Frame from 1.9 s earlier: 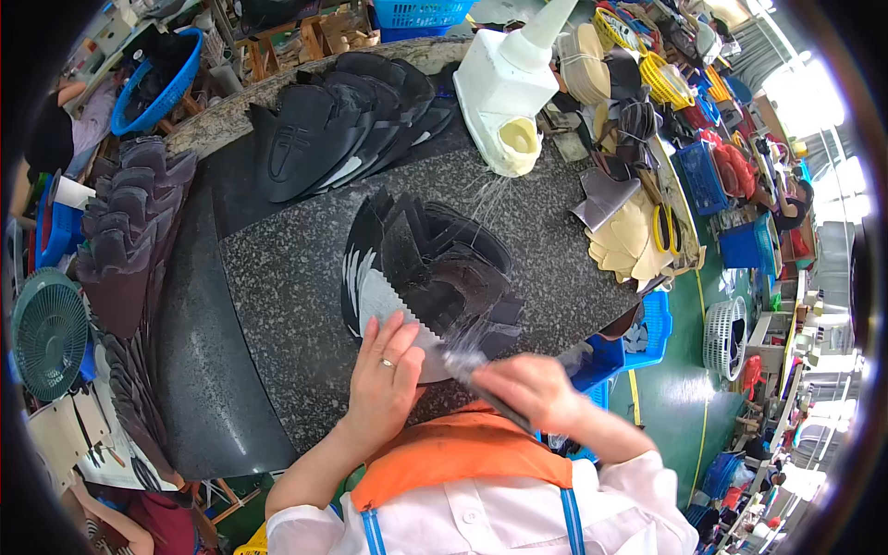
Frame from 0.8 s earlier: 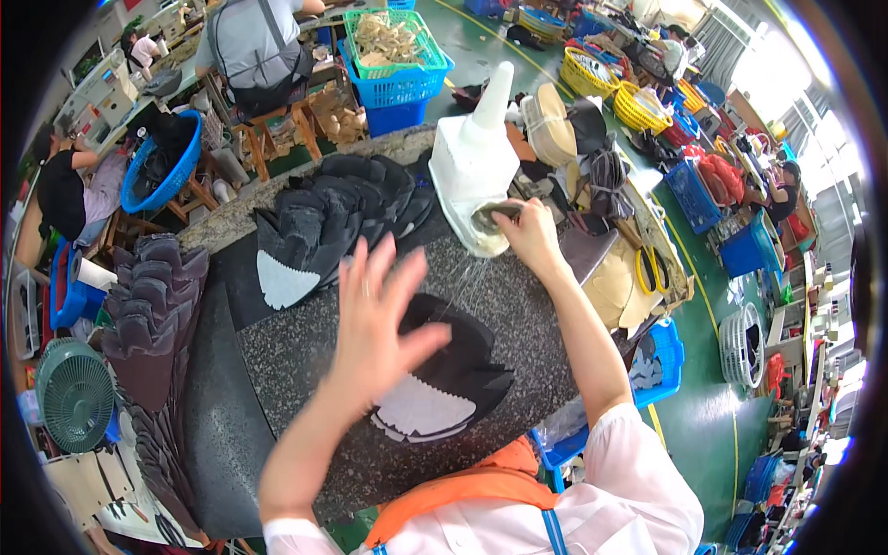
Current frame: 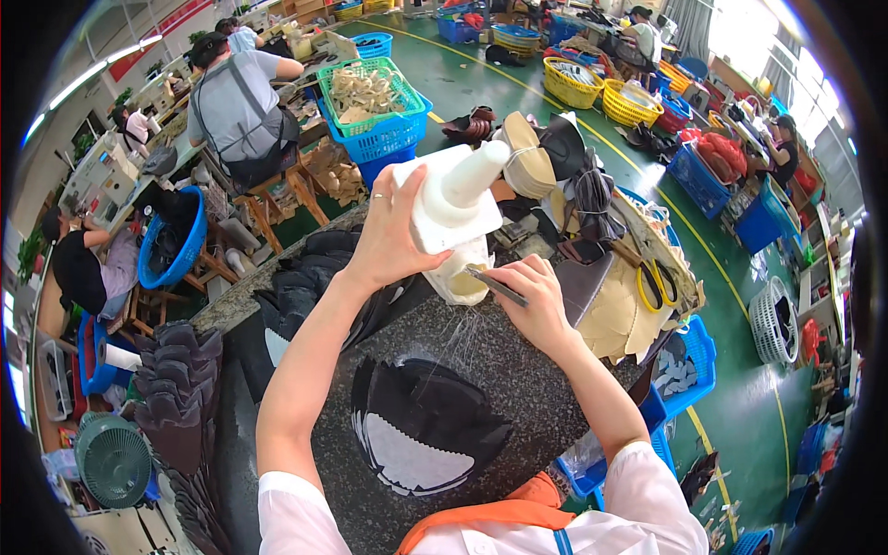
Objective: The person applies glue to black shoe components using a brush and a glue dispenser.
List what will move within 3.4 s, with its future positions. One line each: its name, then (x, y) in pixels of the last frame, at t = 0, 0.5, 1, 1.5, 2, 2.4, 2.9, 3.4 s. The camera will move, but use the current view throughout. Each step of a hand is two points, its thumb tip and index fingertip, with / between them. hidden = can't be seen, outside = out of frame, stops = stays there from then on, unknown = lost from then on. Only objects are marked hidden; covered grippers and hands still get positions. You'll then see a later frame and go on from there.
glue brush: (497, 284) (479, 268) (488, 261) (422, 430) (537, 415) (477, 253) (504, 270) (489, 433)
white glue dispenser: (450, 215) (432, 216) (423, 222) stops
black shoe upper with white toe lining: (430, 430) (430, 430) (430, 430) (430, 430) (430, 430) (426, 427) (287, 341) (287, 341)
left hand: (441, 253)/(419, 168) (427, 239)/(397, 176) (448, 462)/(440, 416) (451, 490)/(444, 469) (451, 487)/(431, 463) (423, 494)/(431, 474) (429, 473)/(405, 441) (449, 493)/(432, 475)
right hand: (492, 294)/(486, 276) (480, 276)/(476, 263) (494, 266)/(488, 245) (439, 414)/(410, 407) (517, 424)/(511, 412) (481, 257)/(476, 246) (489, 278)/(478, 256) (506, 448)/(478, 439)

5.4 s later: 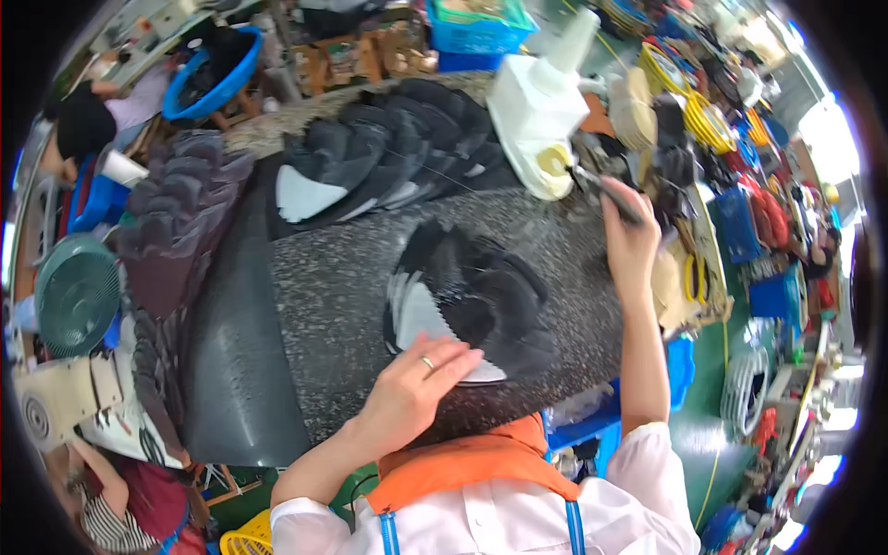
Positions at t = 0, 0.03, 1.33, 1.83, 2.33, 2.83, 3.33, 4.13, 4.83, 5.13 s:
glue brush: (605, 193) (589, 176) (576, 338) (563, 168) (468, 279) (526, 371) (551, 152) (462, 257) (591, 191) (555, 167)
black shoe upper with white toe lining: (469, 308) (470, 305) (313, 175) (313, 175) hidden hidden hidden hidden hidden hidden
black shoe upper with white toe lining: hidden hidden (469, 311) (415, 251) (300, 177) (300, 177) (300, 177) hidden hidden hidden
black shoe upper with white toe lining: hidden hidden hidden (472, 316) (472, 316) (472, 316) (460, 310) (290, 181) stops
black shoe upper with white toe lining: hidden hidden hidden hidden hidden hidden hidden (473, 310) (464, 306) (354, 239)
left hand: (438, 390)/(455, 358) (435, 384)/(456, 353) (450, 394)/(455, 365) (324, 322)/(340, 286) (453, 389)/(462, 362) (453, 393)/(451, 372) (399, 371)/(415, 342) (460, 394)/(471, 366) (439, 378)/(452, 356) (299, 328)/(315, 292)
right hand: (598, 231)/(605, 211) (589, 203)/(592, 186) (566, 355)/(568, 328) (565, 175)/(565, 160) (492, 277)/(480, 258) (548, 375)/(544, 354) (549, 160)/(545, 144) (480, 286)/(463, 268) (584, 208)/(589, 189) (561, 176)/(558, 162)

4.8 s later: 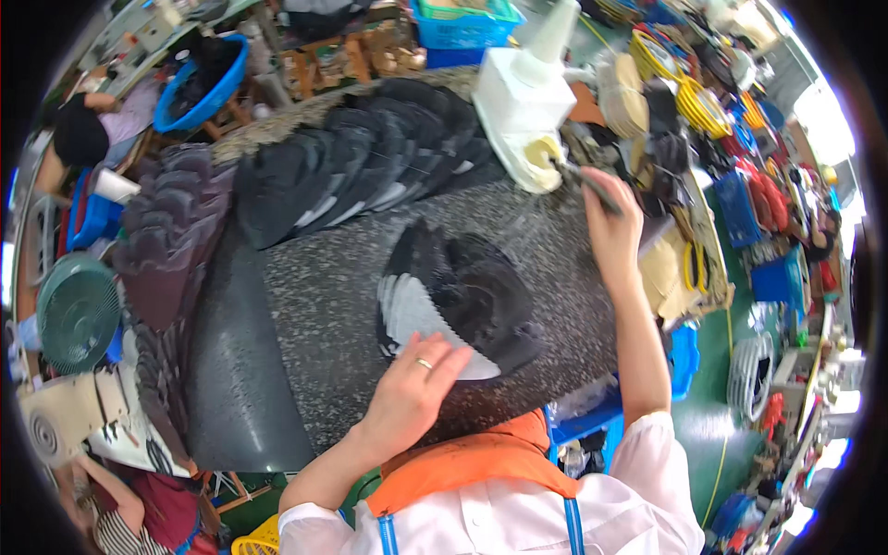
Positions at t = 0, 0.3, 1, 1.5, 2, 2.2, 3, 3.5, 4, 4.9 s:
glue brush: (588, 185) (551, 161) (507, 293) (583, 172) (582, 163) (473, 295) (571, 165) (589, 189) (530, 311) (570, 172)
black shoe upper with white toe lining: (461, 305) (345, 243) (277, 198) (277, 198) hidden hidden hidden hidden hidden hidden
black shoe upper with white toe lining: hidden (456, 316) (456, 316) (457, 314) (251, 209) (278, 200) (278, 200) hidden hidden hidden
black shoe upper with white toe lining: hidden hidden hidden hidden (454, 310) (454, 310) (456, 311) (260, 215) (275, 217) hidden
black shoe upper with white toe lining: hidden hidden hidden hidden hidden hidden hidden (459, 312) (459, 312) (226, 218)
left hand: (438, 378)/(450, 356) (294, 333)/(307, 297) (449, 393)/(448, 364) (444, 397)/(451, 371) (231, 247)/(185, 232) (443, 384)/(442, 347) (439, 396)/(456, 364) (286, 307)/(292, 266) (447, 393)/(452, 364) (206, 287)/(193, 259)
right hand: (582, 202)/(586, 183) (558, 170)/(554, 156) (522, 319)/(497, 301) (580, 191)/(583, 173) (583, 183)/(584, 159) (494, 281)/(479, 265) (571, 179)/(573, 164) (578, 197)/(577, 172) (532, 337)/(512, 319) (577, 181)/(571, 160)

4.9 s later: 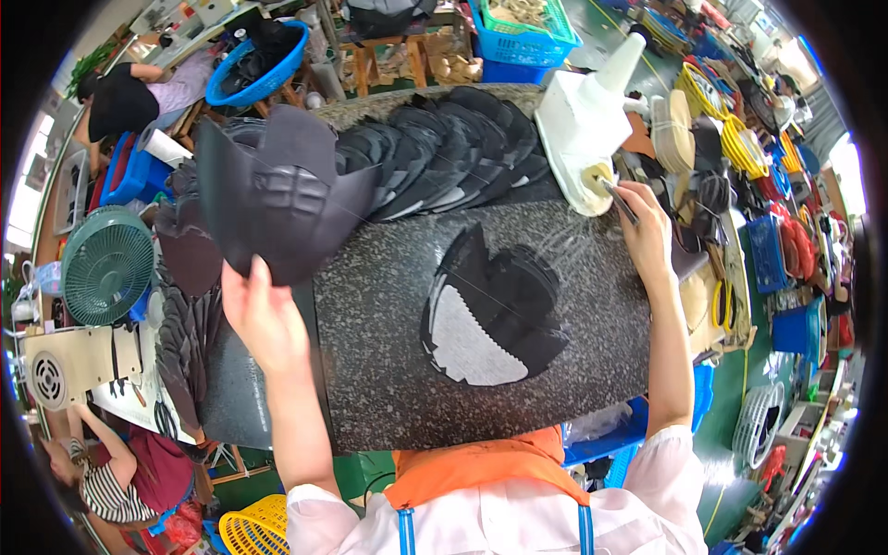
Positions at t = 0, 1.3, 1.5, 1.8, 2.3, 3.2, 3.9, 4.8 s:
glue brush: (617, 198) (613, 180) (615, 189) (482, 272) (552, 363) (568, 254) (598, 332) (608, 226)
black shoe upper with white toe lining: (284, 197) (321, 204) hidden hidden hidden hidden hidden hidden
black shoe upper with white toe lining: (495, 312) (486, 289) (320, 207) (318, 206) (318, 206) hidden hidden hidden
left hand: (254, 262)/(243, 233) (403, 347)/(416, 317) (303, 293)/(300, 251) (481, 392)/(487, 366) (464, 381)/(471, 364) (443, 355)/(424, 322) (471, 379)/(468, 361) (448, 363)/(448, 324)
right hand: (622, 207)/(619, 186) (606, 186)/(606, 178) (618, 196)/(620, 174) (502, 280)/(479, 264) (561, 364)/(560, 340) (567, 268)/(559, 245) (591, 333)/(595, 310) (596, 235)/(590, 216)

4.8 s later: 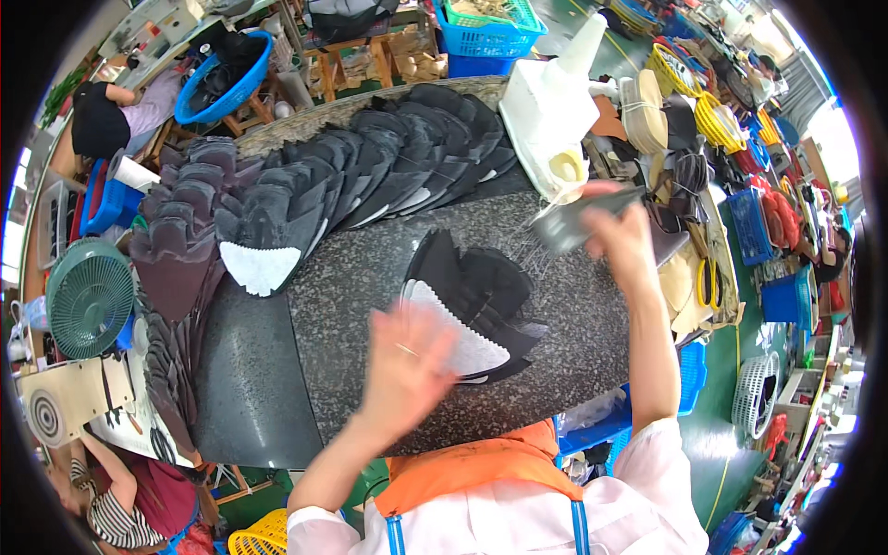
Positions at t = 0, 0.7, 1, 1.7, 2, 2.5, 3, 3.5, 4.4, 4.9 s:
glue brush: (586, 215) (569, 345) (551, 320) (621, 186) (583, 211) (660, 219) (667, 257) (623, 218) (606, 183) (449, 256)
white glue dispenser: (549, 114) (549, 114) (549, 114) (549, 114) (568, 109) (620, 138) (641, 118) (594, 124) (566, 115) (566, 115)
black shoe upper with white toe lining: (469, 305) (469, 305) (469, 305) (255, 236) (272, 228) stops
left hand: (431, 366)/(427, 327) (455, 383)/(455, 358) (459, 381)/(460, 358) (269, 264)/(213, 248) (551, 154)/(519, 61) (588, 168)/(618, 93) (601, 155)/(644, 73) (570, 145)/(589, 73) (473, 399)/(492, 354) (466, 384)/(477, 363)
right hand: (574, 226)/(567, 206) (561, 359)/(558, 334) (555, 319)/(546, 301) (617, 195)/(617, 177) (594, 231)/(576, 207) (651, 216)/(654, 200) (660, 259)/(665, 238) (619, 224)/(620, 205) (605, 191)/(606, 170) (456, 282)/(441, 269)

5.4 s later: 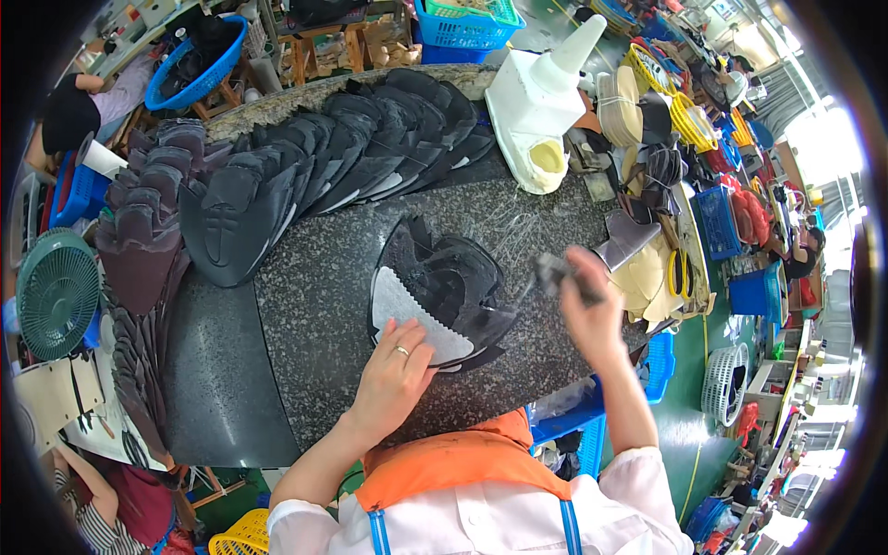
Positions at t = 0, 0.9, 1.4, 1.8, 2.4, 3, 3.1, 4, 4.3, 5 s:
glue brush: (570, 277) (417, 244) (582, 264) (569, 211) (506, 303) (562, 156) (571, 156) (480, 341) (589, 194) (425, 250)
black shoe upper with white toe lining: hidden (447, 299) (438, 302) (225, 239) (236, 227) (236, 227) (236, 227) hidden hidden hidden
black shoe upper with white toe lining: hidden hidden hidden (441, 300) (441, 300) (445, 306) (443, 303) (237, 239) (237, 239) hidden
left hand: (426, 371)/(427, 352) (437, 376)/(439, 347) (410, 371)/(424, 350) (203, 306)/(179, 281) (430, 376)/(429, 350) (417, 376)/(431, 351) (396, 378)/(416, 348) (434, 378)/(432, 349) (423, 380)/(434, 353) (438, 384)/(439, 354)
right hand: (562, 279)/(565, 253) (438, 274)/(417, 264) (578, 266)/(579, 238) (559, 219)/(555, 196) (513, 321)/(489, 308) (562, 162)/(563, 154) (560, 163)/(560, 155) (511, 360)/(490, 343) (579, 206)/(583, 181) (440, 272)/(421, 263)

